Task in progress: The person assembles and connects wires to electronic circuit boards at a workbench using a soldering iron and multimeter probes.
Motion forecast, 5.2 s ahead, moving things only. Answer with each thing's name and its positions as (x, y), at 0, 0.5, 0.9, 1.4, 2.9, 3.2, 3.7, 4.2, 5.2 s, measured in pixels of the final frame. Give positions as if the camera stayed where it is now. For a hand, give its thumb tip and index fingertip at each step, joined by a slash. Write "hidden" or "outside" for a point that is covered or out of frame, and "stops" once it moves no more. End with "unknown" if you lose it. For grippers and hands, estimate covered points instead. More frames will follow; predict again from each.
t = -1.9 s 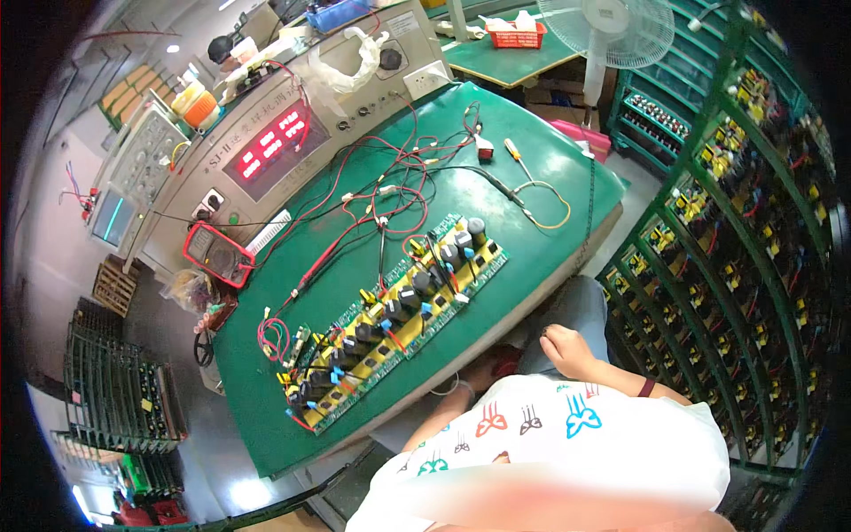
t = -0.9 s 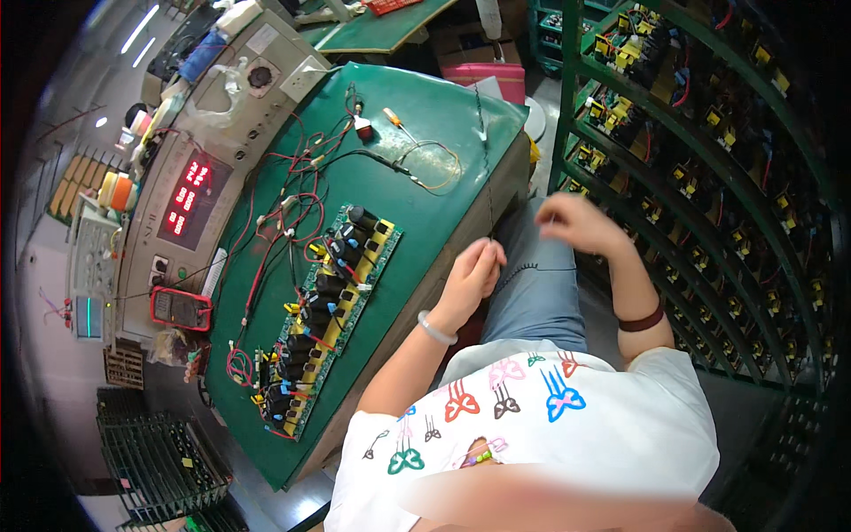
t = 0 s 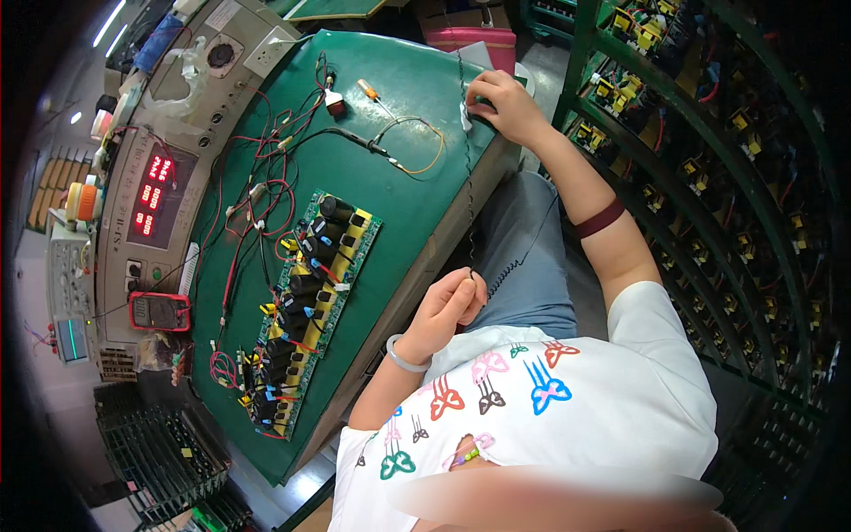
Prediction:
black coiled cord: (472, 206) (461, 202) (464, 197) (521, 202) (485, 236) (471, 243) (462, 246) stops
strip of whitish tape: (465, 116) (455, 112) (466, 122) (543, 151) (480, 180) (498, 171) (506, 156) (507, 156) (515, 160)
left hand: (472, 282)/(481, 303) (460, 279)/(472, 301) (462, 274)/(473, 297) (538, 271)/(533, 281) (465, 280)/(458, 297) (454, 285)/(442, 309) (445, 284)/(440, 310) stops
right hand: (471, 111)/(469, 96) (458, 103)/(466, 83) (494, 118)/(492, 107) (568, 155)/(563, 150) (502, 188)/(500, 184) (520, 179)/(517, 173) (518, 157)/(520, 157) (518, 159)/(520, 160) (503, 159)/(509, 151)

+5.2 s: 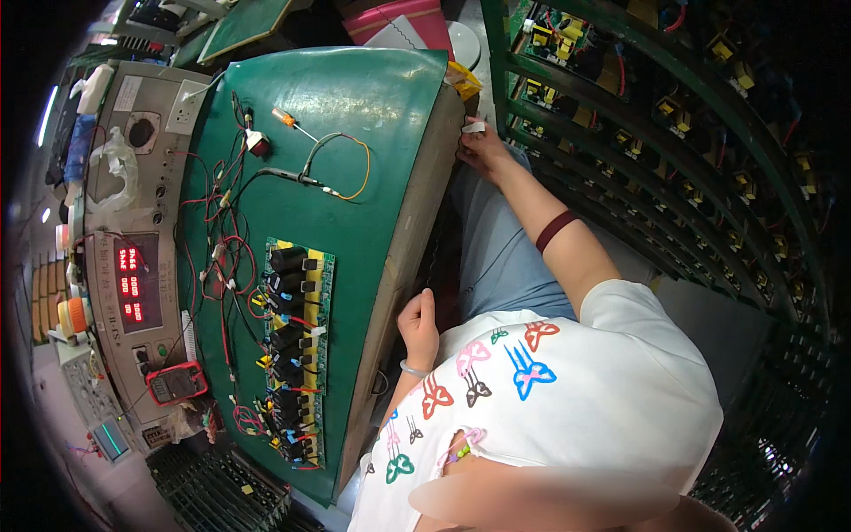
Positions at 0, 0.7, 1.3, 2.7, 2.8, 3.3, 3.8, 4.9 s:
strip of whitish tape: (473, 128) (471, 128) (462, 126) hidden hidden hidden (455, 130) (456, 129)
left hand: (426, 289)/(429, 317) (429, 288)/(432, 315) (431, 284)/(432, 312) (437, 284)/(436, 307) (437, 285)/(436, 307) (436, 282)/(436, 305) (438, 279)/(439, 305) (455, 290)/(453, 270)
right hand: (458, 134)/(464, 122) (461, 131)/(462, 116) (458, 125)/(465, 113) (449, 132)/(451, 104) (449, 125)/(452, 101) (453, 125)/(453, 106) (454, 130)/(451, 104) (459, 131)/(458, 112)

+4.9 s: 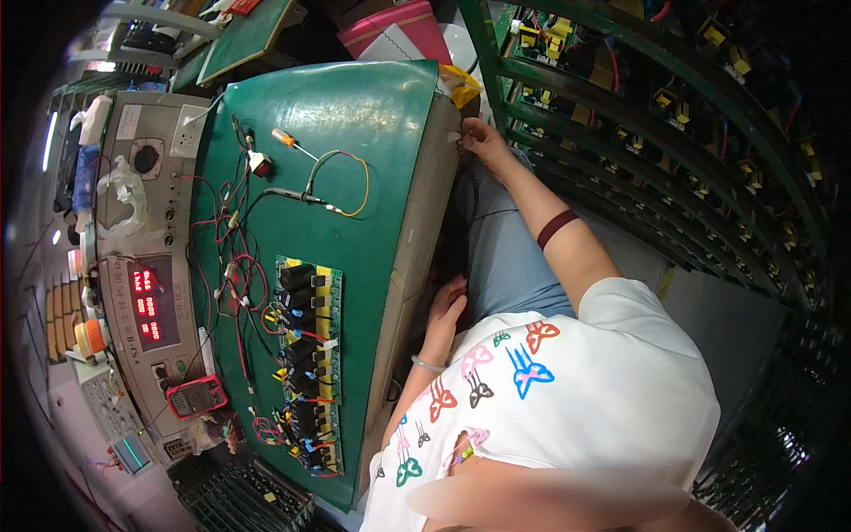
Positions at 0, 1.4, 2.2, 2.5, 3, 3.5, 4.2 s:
large circuit board with capacitors: (306, 313) (306, 313) (306, 313) (320, 320) (330, 315) stops
large circuit board with capacitors: (311, 423) (311, 423) (311, 423) (318, 434) (324, 431) (313, 443) (313, 443)
small circuit board with pink wires: (279, 424) (279, 424) (279, 424) (279, 424) (279, 424) (291, 423) (258, 410)
left hand: (464, 297)/(461, 277) (439, 358)/(439, 348) (376, 448)/(388, 443) (316, 422)/(288, 420) (333, 415)/(314, 411) (280, 441)/(275, 445) (254, 428)/(260, 423)
right hand: (457, 138)/(455, 120) (468, 114)/(466, 98) (455, 85)/(458, 65) (315, 295)/(278, 306) (328, 287)/(294, 301) (317, 307)/(284, 304) (314, 295)/(293, 293)

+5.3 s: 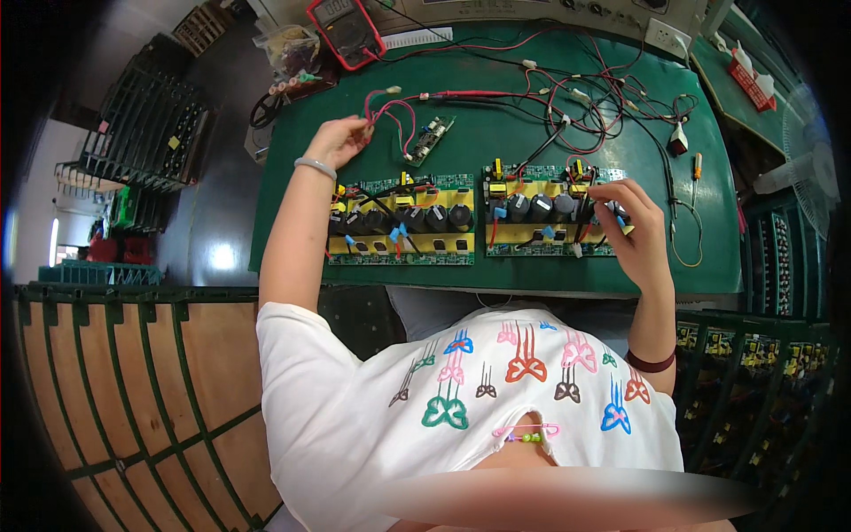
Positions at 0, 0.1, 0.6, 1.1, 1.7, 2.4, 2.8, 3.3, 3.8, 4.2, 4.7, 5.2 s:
small circuit board with pink wires: (427, 141) (425, 138) (420, 126) (439, 140) (423, 146) (431, 138) (442, 133) (441, 140) (445, 147) (441, 147) (432, 142) (427, 142)
left hand: (361, 115)/(366, 114) (351, 103)/(356, 97) (474, 153)/(479, 135) (548, 183)/(540, 168) (543, 208)/(535, 173) (537, 192)/(529, 170) (541, 188)/(545, 176) (549, 178)/(546, 170) (559, 174)/(556, 172) (553, 174)/(550, 172) (549, 178)/(544, 171) (550, 137)/(539, 111)
right hand: (602, 208)/(597, 193) (614, 211)/(610, 196) (638, 213)/(635, 196) (609, 192)/(605, 174) (589, 221)/(584, 215) (619, 118)/(614, 120) (614, 137)/(607, 135) (597, 142)/(592, 148) (596, 142)/(590, 147) (596, 144)/(591, 147) (596, 148)/(587, 147) (585, 169)/(589, 160)

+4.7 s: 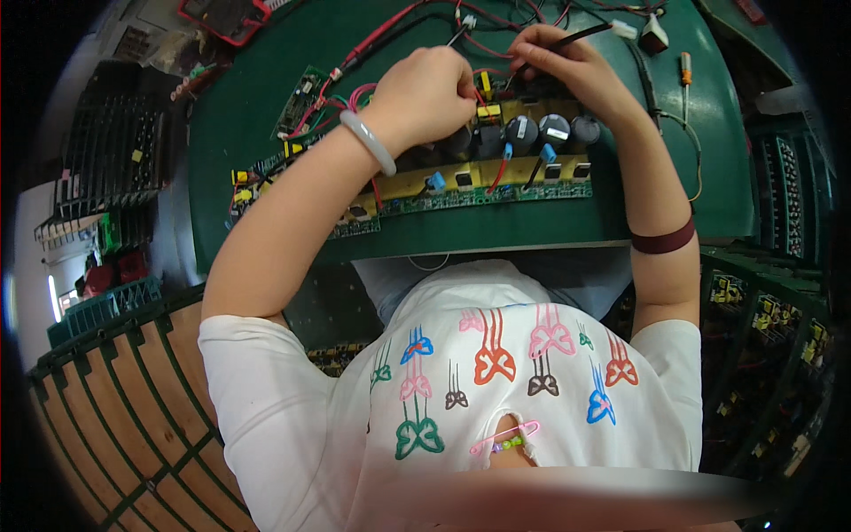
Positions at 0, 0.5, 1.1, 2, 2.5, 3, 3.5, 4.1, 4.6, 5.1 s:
left hand: (465, 102)/(459, 95) (460, 51)/(444, 23) (364, 32)/(364, 18) (561, 130)/(596, 109) (449, 131)/(480, 114) (456, 135)/(477, 117) (466, 134)/(483, 112) (450, 138)/(484, 108) (519, 56)/(537, 12) outside
right hand: (522, 51)/(512, 53) (513, 81)/(518, 69) (628, 52)/(630, 40) (572, 45)/(567, 34) (533, 75)/(507, 48) (580, 38)/(578, 27) (495, 15)/(456, 8) unknown

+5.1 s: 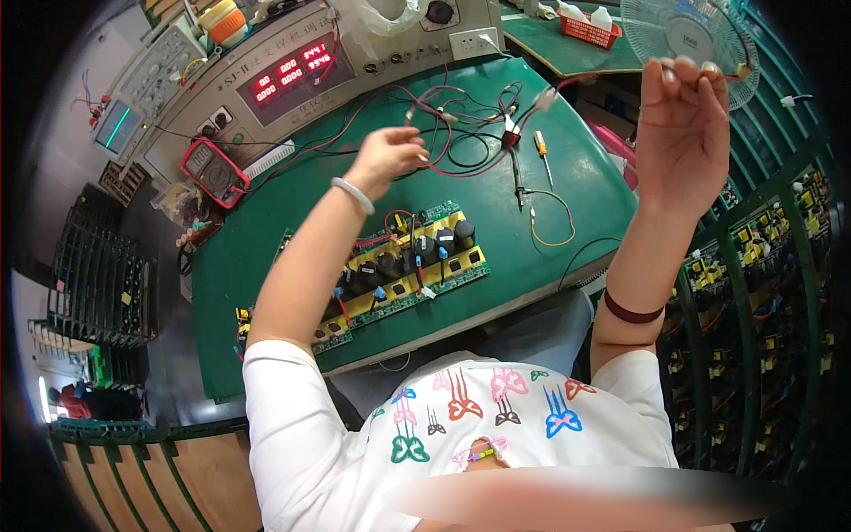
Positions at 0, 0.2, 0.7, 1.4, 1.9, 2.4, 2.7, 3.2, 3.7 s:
red and black cable with white connectors: (592, 77) (575, 128) (566, 161) (510, 190) (541, 176) (550, 138) (535, 141) (486, 156) (454, 149)
red and white rocker switch with wires: (511, 134) (515, 135) (514, 131) (514, 132) (513, 133) (493, 115) stops
left hand: (422, 147)/(420, 133) (374, 115)/(376, 105) (362, 124)/(363, 111) (432, 128)/(434, 100) (436, 82)/(442, 83) (453, 92)/(479, 55) (397, 145)/(373, 136) (386, 119)/(380, 111) (401, 228)/(420, 224)
right hand: (714, 87)/(711, 66) (687, 117)/(689, 102) (687, 136)/(664, 103) (549, 170)/(540, 146) (545, 183)/(557, 166) (517, 182)/(528, 165) (516, 179)/(517, 168) (510, 182)/(502, 168) (479, 169)/(477, 171)

